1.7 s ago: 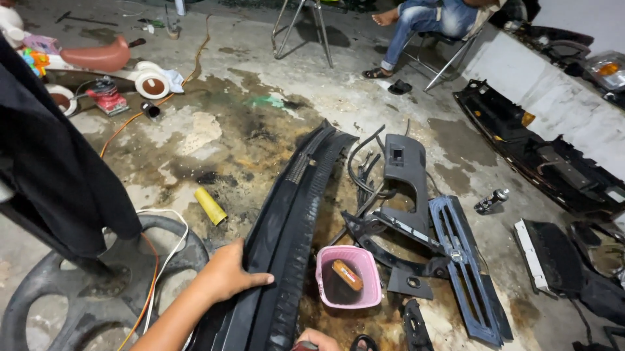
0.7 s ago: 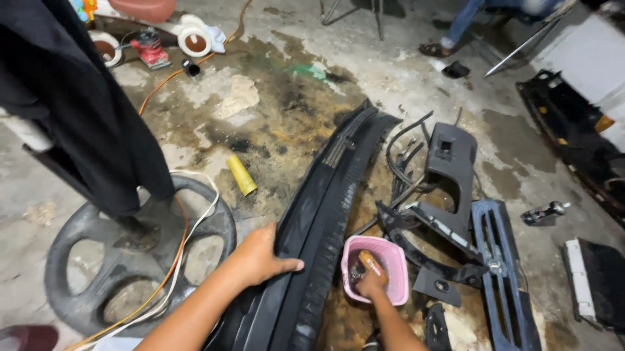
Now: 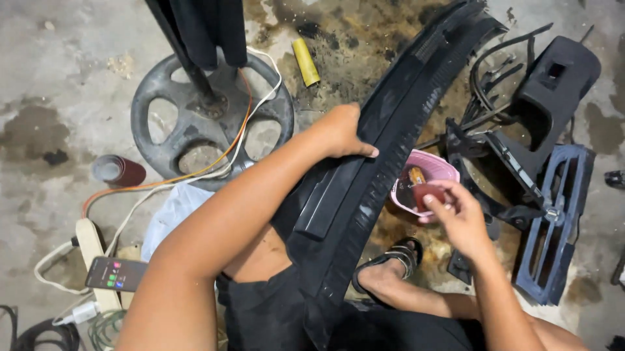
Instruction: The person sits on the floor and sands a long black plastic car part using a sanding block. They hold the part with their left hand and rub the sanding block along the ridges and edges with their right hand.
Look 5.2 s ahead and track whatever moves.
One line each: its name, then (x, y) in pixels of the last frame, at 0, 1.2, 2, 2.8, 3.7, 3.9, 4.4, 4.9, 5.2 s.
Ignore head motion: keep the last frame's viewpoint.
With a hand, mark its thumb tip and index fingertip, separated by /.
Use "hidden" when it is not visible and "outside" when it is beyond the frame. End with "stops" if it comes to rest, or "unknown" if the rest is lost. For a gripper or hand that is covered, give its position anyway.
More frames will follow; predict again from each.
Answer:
reddish-brown sandpaper block: (428, 196) (375, 229) (375, 229) (370, 230) (369, 229) (367, 222) stops
left hand: (375, 152)/(354, 120) (381, 166)/(368, 124) (376, 173)/(363, 120) (373, 169)/(358, 118) (373, 169)/(358, 112) (373, 169)/(358, 119) (374, 168)/(357, 109) (372, 169)/(360, 118) (373, 169)/(359, 120)
right hand: (426, 198)/(429, 183) (359, 226)/(373, 236) (360, 227)/(384, 240) (360, 229)/(387, 242) (358, 227)/(381, 243) (356, 219)/(379, 236) (351, 214)/(366, 223) (357, 224)/(370, 210) (356, 223)/(369, 207)

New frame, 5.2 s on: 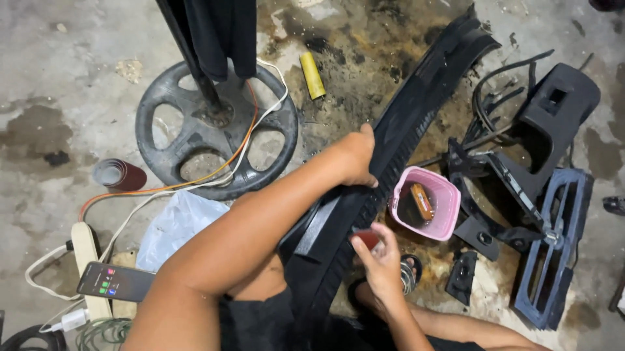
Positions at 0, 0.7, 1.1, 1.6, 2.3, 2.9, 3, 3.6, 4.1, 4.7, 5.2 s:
reddish-brown sandpaper block: (366, 239) (360, 230) (364, 240) (360, 229) (366, 234) (371, 259) (365, 259) (358, 251) (357, 249) (357, 254) (352, 239)
left hand: (378, 189)/(365, 139) (376, 189)/(362, 137) (376, 189)/(361, 131) (376, 182)/(358, 133) (377, 185)/(361, 133) (379, 186)/(363, 137) (377, 186)/(361, 137) (376, 185)/(360, 134) (377, 184)/(360, 126) (370, 188)/(356, 144) (375, 183)/(361, 140)
right hand: (357, 242)/(371, 226) (352, 235)/(359, 220) (356, 242)/(366, 227) (352, 230)/(360, 216) (359, 238)/(373, 225) (372, 264)/(372, 253) (366, 271)/(364, 256) (363, 264)/(356, 247) (364, 259)/(355, 241) (369, 262)/(355, 248) (365, 248)/(349, 231)

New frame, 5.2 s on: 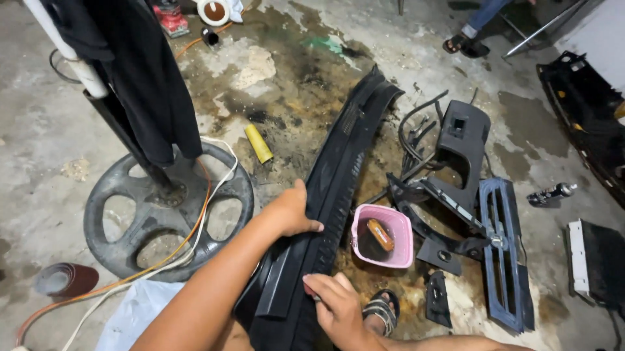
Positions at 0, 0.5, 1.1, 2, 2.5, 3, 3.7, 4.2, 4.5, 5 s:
reddish-brown sandpaper block: (311, 288) (321, 300) (313, 290) (319, 300) (322, 280) (334, 320) (320, 312) (328, 314) (328, 313) (318, 305)
right hand: (325, 293)/(306, 281) (335, 309)/(317, 294) (325, 294)/(309, 283) (330, 304)/(313, 294) (325, 283)/(311, 274) (334, 320)/(327, 309) (327, 314)/(311, 299) (327, 312)/(317, 302) (328, 314)/(317, 304) (317, 305)/(308, 294)

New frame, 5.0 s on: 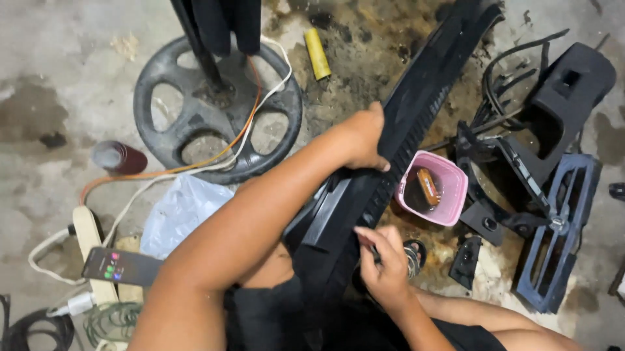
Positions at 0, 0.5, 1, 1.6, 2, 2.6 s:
reddish-brown sandpaper block: (366, 241) (363, 244) (369, 253) (369, 245) (379, 246) (377, 248)
left hand: (388, 173)/(375, 117) (383, 172)/(369, 119) (382, 170)/(366, 111) (384, 171)/(368, 112) (385, 168)/(366, 107) (384, 171)/(367, 116)
right hand: (364, 240)/(358, 228) (362, 242)/(356, 230) (371, 252)/(361, 239) (364, 243)/(356, 236) (368, 245)/(362, 242) (367, 245)/(364, 238)

